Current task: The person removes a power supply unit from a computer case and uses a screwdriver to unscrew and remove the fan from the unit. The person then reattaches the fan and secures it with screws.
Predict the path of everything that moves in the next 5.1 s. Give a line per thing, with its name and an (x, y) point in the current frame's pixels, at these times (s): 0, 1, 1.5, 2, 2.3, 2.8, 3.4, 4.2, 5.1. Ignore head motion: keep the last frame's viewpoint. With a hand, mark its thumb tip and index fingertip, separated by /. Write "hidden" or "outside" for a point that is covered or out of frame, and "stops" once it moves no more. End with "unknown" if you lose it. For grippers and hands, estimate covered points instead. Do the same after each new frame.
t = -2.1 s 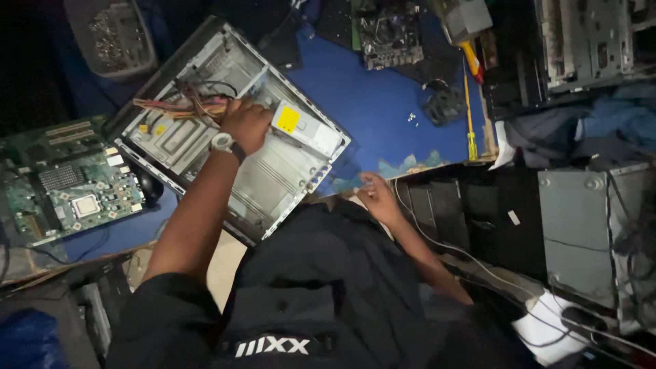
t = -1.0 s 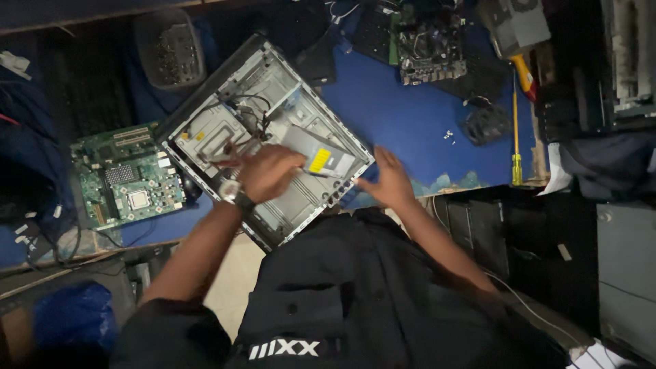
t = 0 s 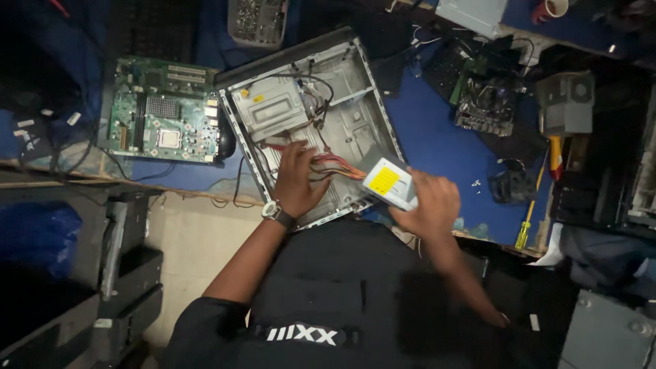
open metal computer case: (310, 131) (307, 116) (310, 122) (276, 113) (320, 110) stops
grey power supply with yellow label and coloured cables: (388, 180) (441, 193) (473, 205) (466, 213) (467, 214) (474, 207) (450, 197) (446, 185) (452, 180)
yellow-handled screwdriver: (531, 212) (531, 212) (531, 212) (531, 212) (531, 212) (531, 212) (531, 212) (531, 212) outside
left hand: (329, 179)/(314, 149) (288, 188)/(260, 157) (260, 179)/(249, 168) (224, 179)/(212, 170) (322, 163)/(306, 131) (426, 195)/(422, 185) (408, 206)/(407, 185) (400, 195)/(394, 170) (463, 187)/(468, 170)
right hand: (394, 204)/(409, 169) (421, 214)/(461, 192) (456, 219)/(491, 196) (465, 225)/(480, 195) (473, 225)/(468, 188) (474, 215)/(463, 185) (449, 199)/(443, 179) (549, 187)/(559, 184) outside

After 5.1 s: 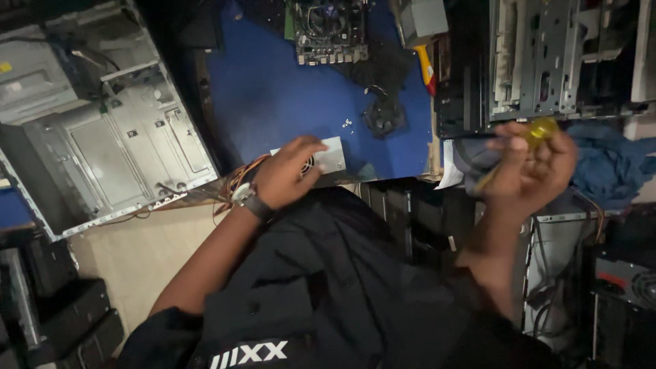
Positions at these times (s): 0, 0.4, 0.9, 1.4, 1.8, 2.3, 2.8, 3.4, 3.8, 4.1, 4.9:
grey power supply with yellow label and coloured cables: (310, 162) (310, 166) (316, 167) (315, 167) (317, 168) (316, 168) (312, 167) (319, 170) stops
yellow-handled screwdriver: (521, 147) (358, 137) (333, 132) (336, 133) (335, 134) (333, 140) (340, 135) (340, 148) (337, 140) (331, 133) (335, 122)
left hand: (321, 168)/(323, 148) (331, 159)/(339, 131) (317, 144)/(319, 131) (315, 148)/(317, 135) (315, 152)/(318, 137) (315, 163)/(312, 145) (307, 185)/(302, 149) (328, 164)/(330, 153) (328, 156)/(327, 145) (320, 154)/(323, 148) (316, 151)/(320, 136)
right hand: (519, 137)/(536, 127) (354, 139)/(362, 121) (324, 139)/(325, 126) (324, 143)/(326, 131) (324, 145)/(324, 131) (337, 147)/(321, 138) (351, 134)/(335, 142) (365, 118)/(336, 148) (332, 159)/(329, 140) (332, 117)/(338, 145) (330, 128)/(324, 119)

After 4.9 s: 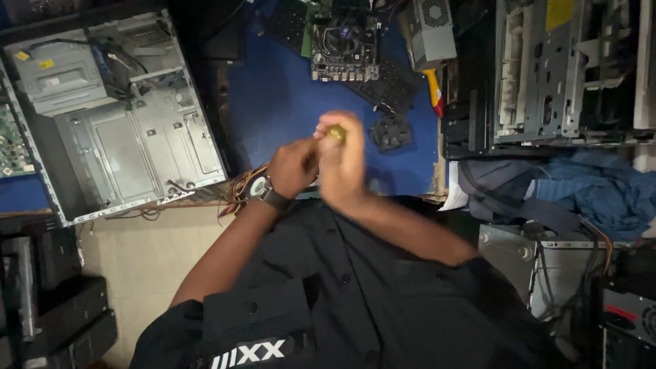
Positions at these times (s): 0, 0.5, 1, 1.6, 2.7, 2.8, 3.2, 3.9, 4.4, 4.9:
grey power supply with yellow label and coloured cables: (317, 177) (325, 174) (323, 175) (322, 178) (317, 177) (319, 178) (320, 176) (339, 160) (340, 160) (348, 150)
yellow-handled screwdriver: (334, 135) (326, 147) (325, 144) (326, 149) (310, 152) (312, 152) (313, 152) (288, 154) (278, 150) (263, 155)
left hand: (317, 158)/(321, 143) (323, 163)/(322, 155) (324, 162)/(327, 151) (317, 167)/(325, 157) (316, 160)/(313, 145) (313, 162)/(317, 144) (311, 157)/(311, 147) (318, 154)/(307, 150) (309, 158)/(302, 154) (297, 163)/(293, 152)
right hand: (330, 139)/(324, 129) (321, 136)/(335, 158) (319, 141)/(331, 158) (322, 145)/(325, 165) (305, 163)/(316, 137) (313, 159)/(314, 135) (318, 158)/(311, 130) (339, 155)/(336, 141) (332, 150)/(333, 147) (372, 137)/(370, 133)

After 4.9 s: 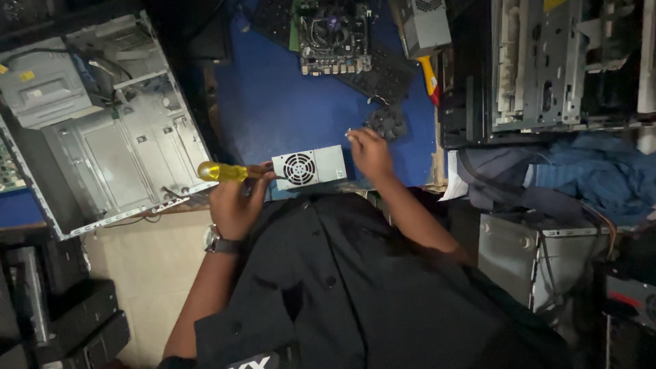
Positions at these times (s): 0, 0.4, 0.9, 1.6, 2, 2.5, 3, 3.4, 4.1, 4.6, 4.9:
grey power supply with yellow label and coloured cables: (309, 168) (309, 168) (309, 168) (298, 148) (294, 147) (293, 148) (294, 147) (294, 147) (303, 146) (310, 144) (305, 146)
yellow-handled screwdriver: (234, 172) (230, 170) (237, 175) (321, 159) (327, 156) (328, 163) (330, 164) (331, 165) (334, 178) (340, 177) (320, 172)
left hand: (270, 177)/(265, 166) (273, 172)/(262, 167) (273, 177)/(270, 173) (313, 170)/(317, 154) (315, 166)/(321, 152) (317, 167)/(319, 156) (318, 168)/(321, 157) (320, 169)/(322, 158) (321, 177)/(317, 156) (297, 164)/(296, 134) (298, 181)/(294, 138)
right hand: (351, 138)/(349, 133) (361, 151)/(361, 148) (363, 141)/(364, 136) (317, 169)/(310, 145) (320, 168)/(318, 142) (324, 172)/(316, 147) (327, 174)/(317, 150) (327, 173)/(318, 149) (336, 180)/(328, 174) (362, 185)/(348, 186) (331, 172)/(354, 182)

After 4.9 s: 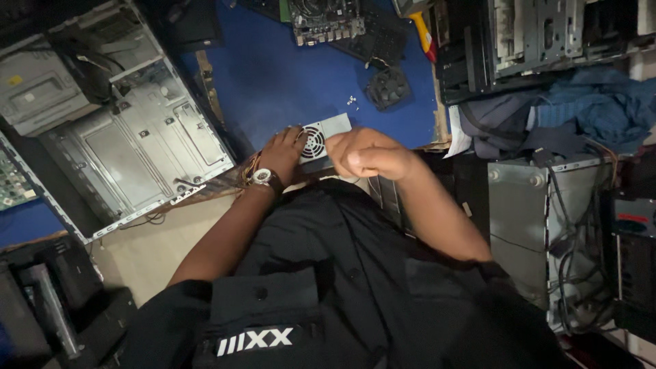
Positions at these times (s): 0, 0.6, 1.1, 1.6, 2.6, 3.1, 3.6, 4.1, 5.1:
grey power supply with yellow label and coloured cables: (319, 138) (312, 135) (314, 135) (315, 133) (317, 133) (317, 131) (320, 131) (350, 133) (350, 133)
yellow-handled screwdriver: (345, 156) (345, 151) (344, 151) (345, 147) (351, 155) (340, 149) (337, 157) (313, 163) (258, 171)
left hand: (309, 175)/(306, 132) (335, 160)/(336, 147) (328, 160)/(327, 155) (327, 159)/(333, 151) (333, 160)/(331, 154) (327, 155)/(335, 144) (329, 161)/(340, 151) (324, 161)/(336, 150) (302, 165)/(300, 154)
right hand: (358, 154)/(377, 168) (355, 176)/(343, 152) (356, 134)/(334, 150) (363, 144)/(337, 153) (340, 166)/(340, 155) (339, 159)/(342, 129) (340, 167)/(344, 126) (354, 136)/(350, 130) (364, 129)/(367, 128)

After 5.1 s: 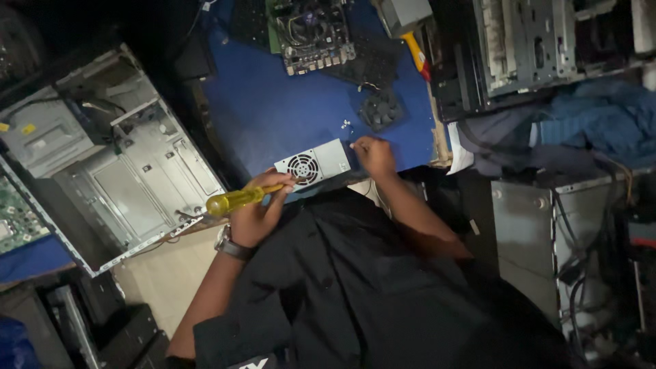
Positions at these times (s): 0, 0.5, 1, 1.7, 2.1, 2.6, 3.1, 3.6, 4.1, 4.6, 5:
yellow-handled screwdriver: (246, 197) (237, 204) (265, 187) (311, 184) (311, 185) (310, 197) (321, 194) (327, 192) (321, 193) (333, 204) (320, 180)
left hand: (290, 188)/(287, 177) (284, 193)/(281, 185) (297, 188)/(297, 172) (306, 188)/(307, 178) (305, 189)/(307, 179) (310, 192)/(304, 183) (309, 193)/(315, 179) (311, 194)/(311, 179) (317, 197)/(318, 187) (315, 198)/(316, 186) (306, 184)/(309, 179)
right hand: (353, 145)/(357, 143) (354, 145)/(357, 137) (342, 170)/(338, 159) (317, 190)/(304, 170) (317, 192)/(303, 171) (316, 216)/(302, 189) (320, 202)/(307, 187) (324, 197)/(317, 195) (322, 194)/(341, 205) (317, 204)/(321, 208) (331, 167)/(312, 178)

